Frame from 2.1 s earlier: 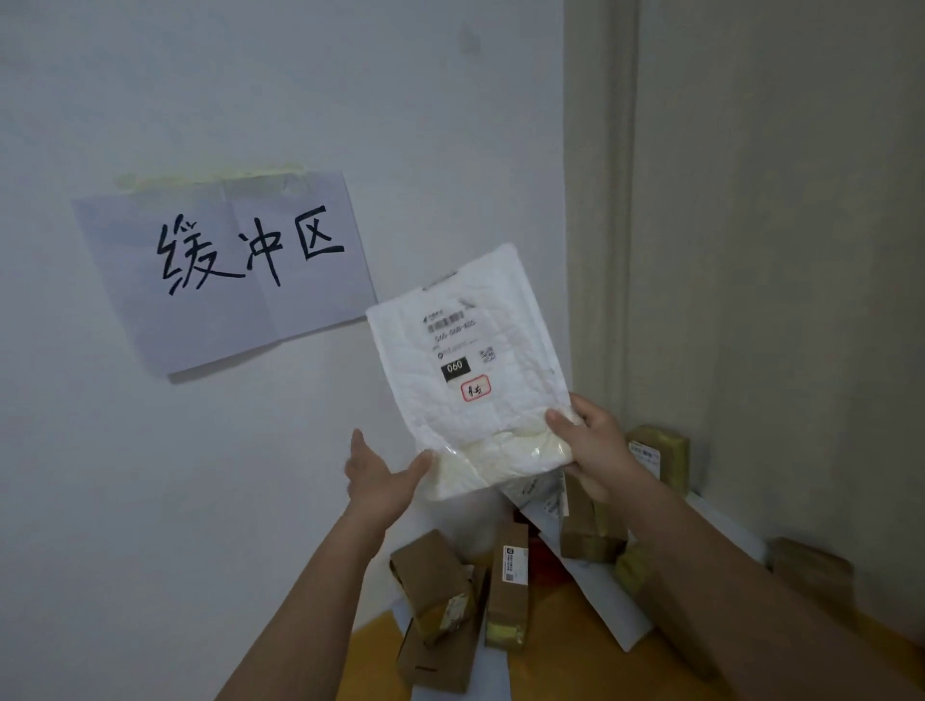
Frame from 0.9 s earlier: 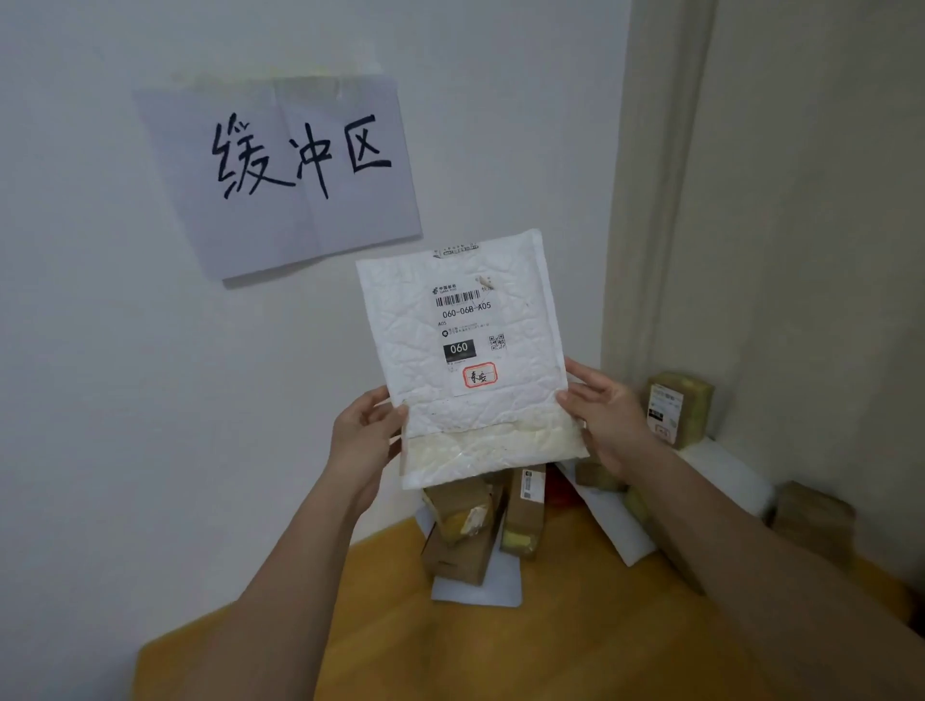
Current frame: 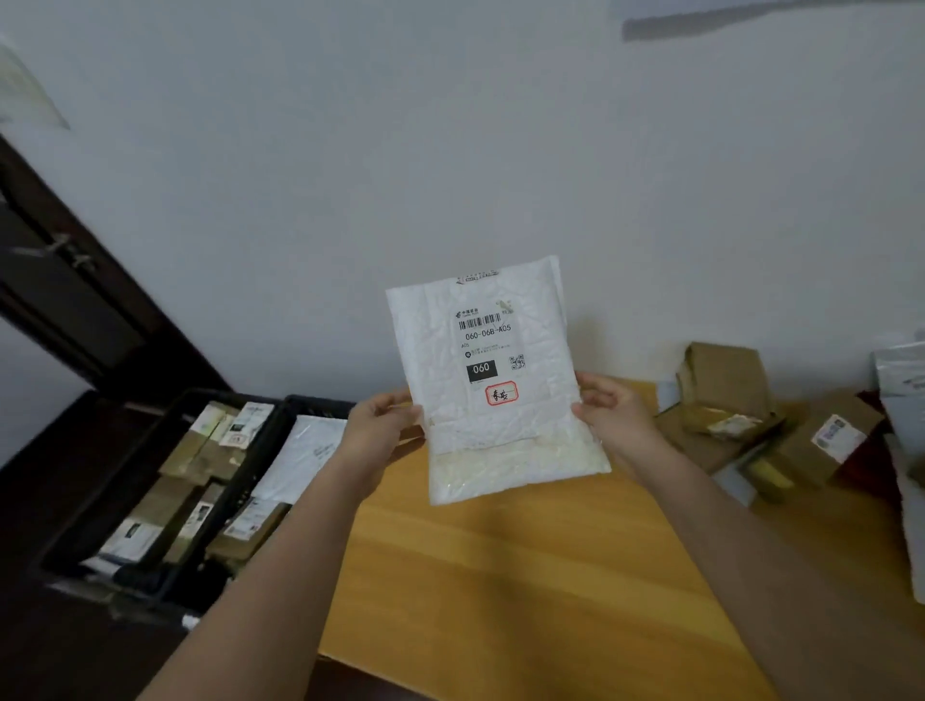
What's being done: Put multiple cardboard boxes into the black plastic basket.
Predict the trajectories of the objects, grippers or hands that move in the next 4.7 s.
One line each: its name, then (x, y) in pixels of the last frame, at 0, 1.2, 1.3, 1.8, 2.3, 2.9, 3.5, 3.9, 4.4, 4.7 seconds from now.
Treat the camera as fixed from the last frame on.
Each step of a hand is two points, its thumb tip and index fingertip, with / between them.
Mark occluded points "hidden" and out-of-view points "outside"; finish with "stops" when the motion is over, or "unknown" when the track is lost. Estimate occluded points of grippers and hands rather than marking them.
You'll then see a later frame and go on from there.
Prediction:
white padded mailer: (494, 380) (147, 456) (162, 451) (249, 444) (305, 452) (288, 441) (235, 440) hidden hidden hidden
left hand: (417, 413)/(421, 402) (91, 461)/(88, 456) (107, 452)/(106, 448) (202, 438)/(204, 435) (260, 494)/(293, 462) (271, 474)/(294, 436) (305, 419)/(327, 340) (454, 518)/(496, 431) (657, 536)/(707, 447) (715, 472)/(744, 399)
right hand: (572, 410)/(566, 378) (252, 443)/(294, 418) (251, 443)/(296, 429) (297, 480)/(332, 463) (327, 492)/(340, 462) (313, 478)/(335, 431) (335, 435)/(374, 379) (507, 582)/(592, 531) outside (887, 620)/outside

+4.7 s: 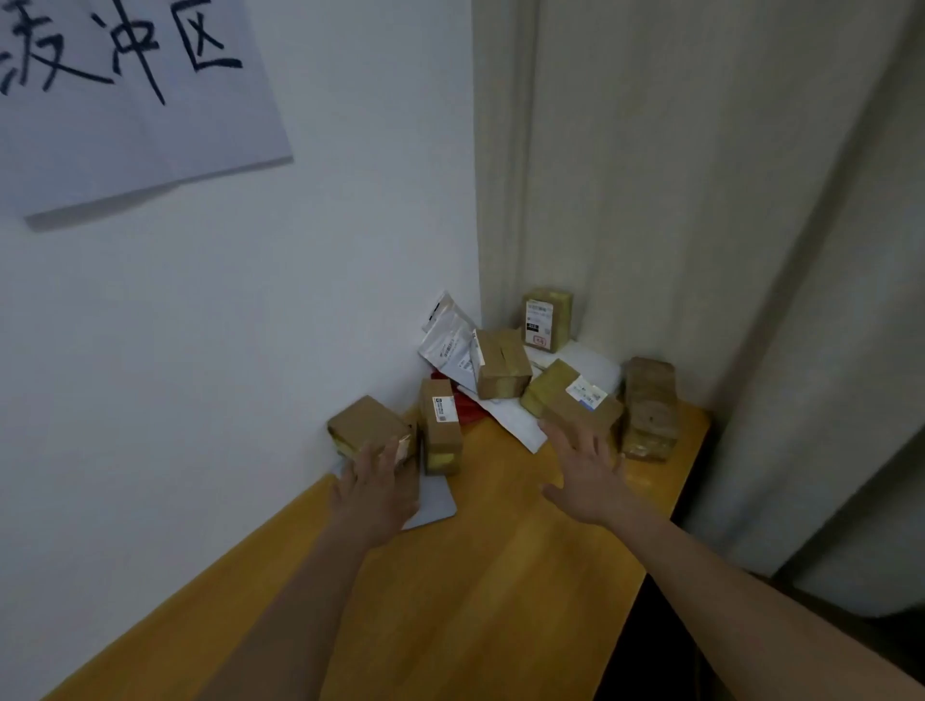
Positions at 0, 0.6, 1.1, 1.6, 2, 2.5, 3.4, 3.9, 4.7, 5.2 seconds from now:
flat cardboard box with yellowish label: (441, 425) (441, 425) (441, 407) (447, 398) (433, 329) (409, 251) (388, 245) (365, 222) (228, 368) (210, 473)
left hand: (420, 494)/(391, 434) (376, 443)/(343, 404) (398, 432)/(364, 407) (405, 415)/(366, 389) (402, 381)/(364, 348) (350, 227)/(303, 243) (321, 263)/(307, 255) (392, 244)/(336, 247) (198, 426)/(158, 387) (188, 536)/(146, 505)
right hand: (538, 480)/(544, 416) (436, 451)/(437, 411) (438, 436)/(431, 426) (458, 427)/(447, 400) (451, 365)/(452, 314) (477, 287)/(442, 228) (481, 221)/(462, 231) (423, 270)/(434, 223) (290, 381)/(263, 339) (276, 470)/(241, 430)

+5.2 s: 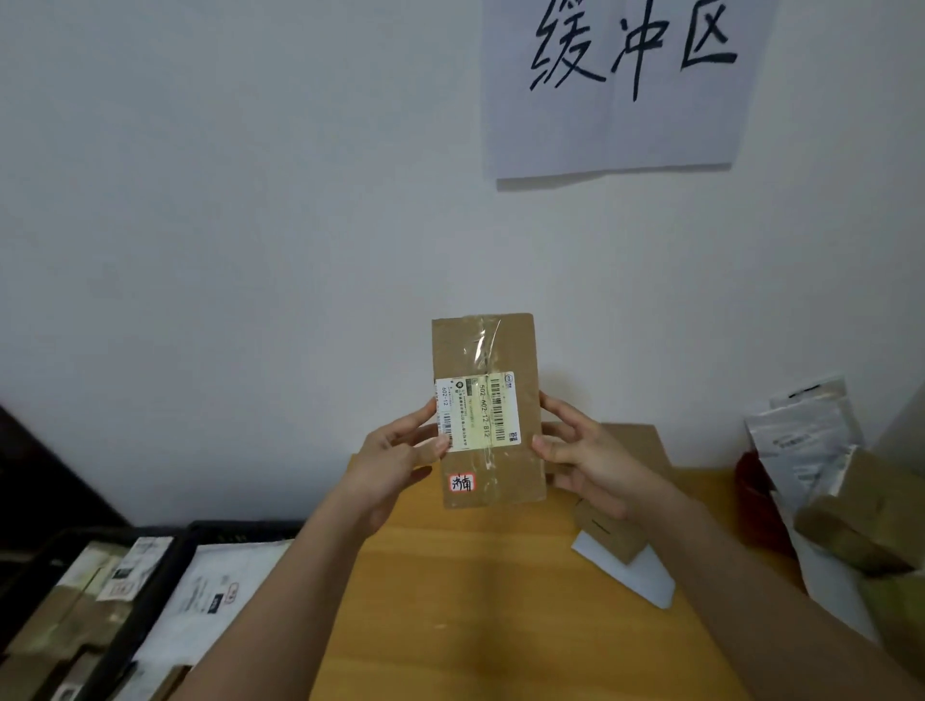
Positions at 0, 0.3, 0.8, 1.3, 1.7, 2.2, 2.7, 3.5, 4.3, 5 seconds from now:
flat cardboard box with yellowish label: (488, 411) (430, 497) outside outside outside outside outside outside outside outside
left hand: (451, 445)/(446, 404) (395, 533)/(390, 492) outside outside outside outside outside outside outside outside
right hand: (526, 444)/(525, 395) (469, 524)/(467, 477) (113, 655)/(112, 606) outside outside outside outside outside outside outside

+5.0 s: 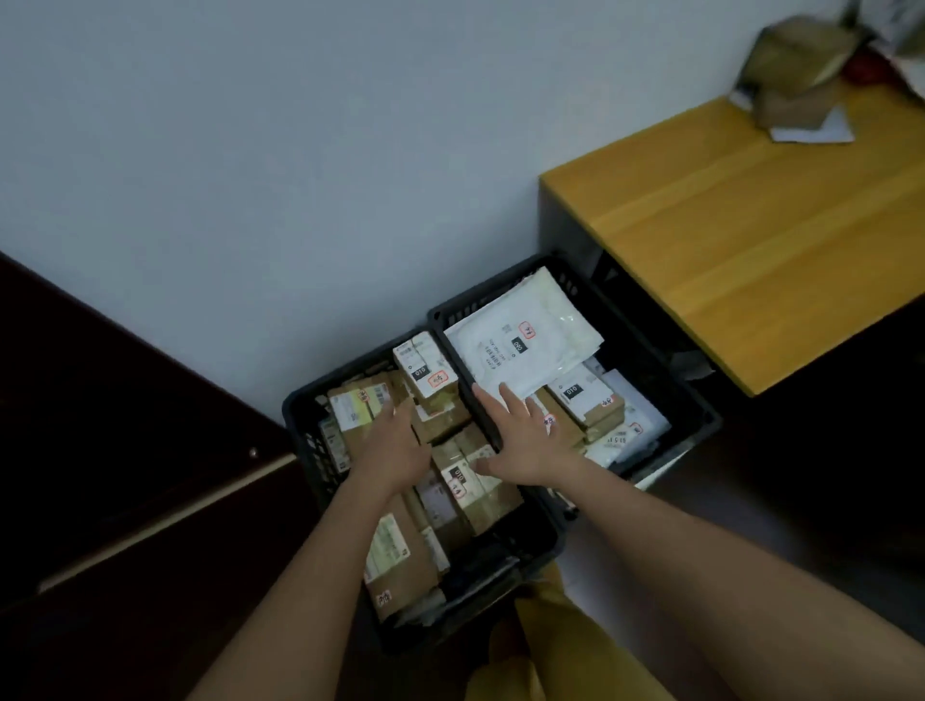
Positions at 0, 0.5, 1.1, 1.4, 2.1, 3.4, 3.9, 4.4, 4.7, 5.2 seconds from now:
left hand: (427, 441)/(411, 396) (638, 356)/(622, 278) outside outside outside outside/(915, 102) outside outside outside outside
right hand: (472, 462)/(473, 382) (679, 375)/(714, 288) outside outside outside outside outside outside outside outside

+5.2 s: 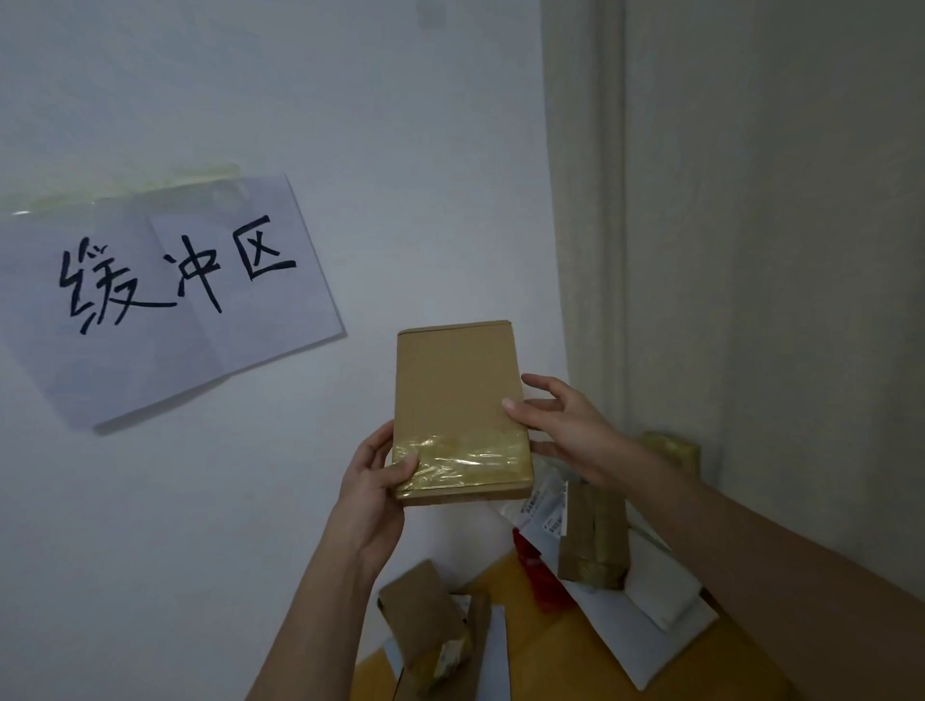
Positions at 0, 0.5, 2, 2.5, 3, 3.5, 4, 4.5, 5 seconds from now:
cardboard box with yellow-taped end: (461, 412) (476, 389) (416, 615) outside hidden hidden hidden hidden hidden
left hand: (421, 464)/(407, 426) (412, 400)/(419, 398) (332, 607)/(342, 621) outside unknown
right hand: (502, 402)/(516, 377) (506, 438)/(501, 386) (459, 534)/(450, 561) outside outside unknown

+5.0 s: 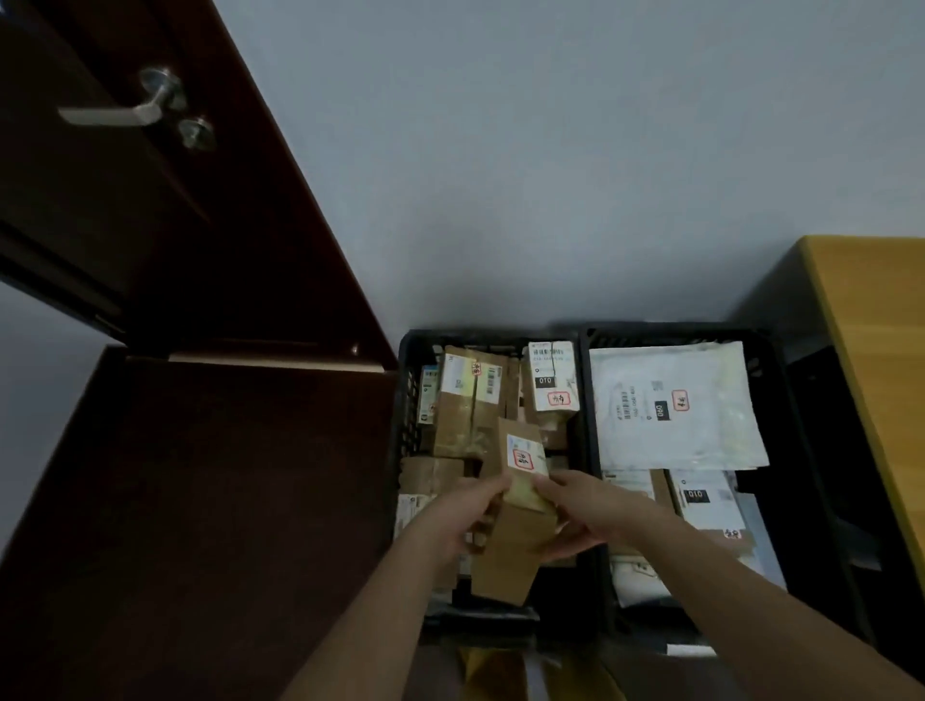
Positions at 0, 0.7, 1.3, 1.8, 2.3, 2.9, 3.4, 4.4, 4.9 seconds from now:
cardboard box with yellow-taped end: (516, 509) (501, 505) (493, 517) (483, 515) (484, 511) (487, 510) (500, 529) hidden hidden
left hand: (513, 473)/(512, 495) (492, 543)/(495, 517) (482, 544)/(475, 480) (474, 551)/(471, 478) (484, 549)/(476, 485) (475, 547)/(475, 479) (483, 549)/(483, 467) outside outside
right hand: (533, 477)/(526, 491) (515, 526)/(516, 506) (504, 560)/(509, 486) (494, 565)/(491, 485) (495, 563)/(497, 483) (500, 563)/(498, 481) (553, 554)/(560, 464) outside unknown

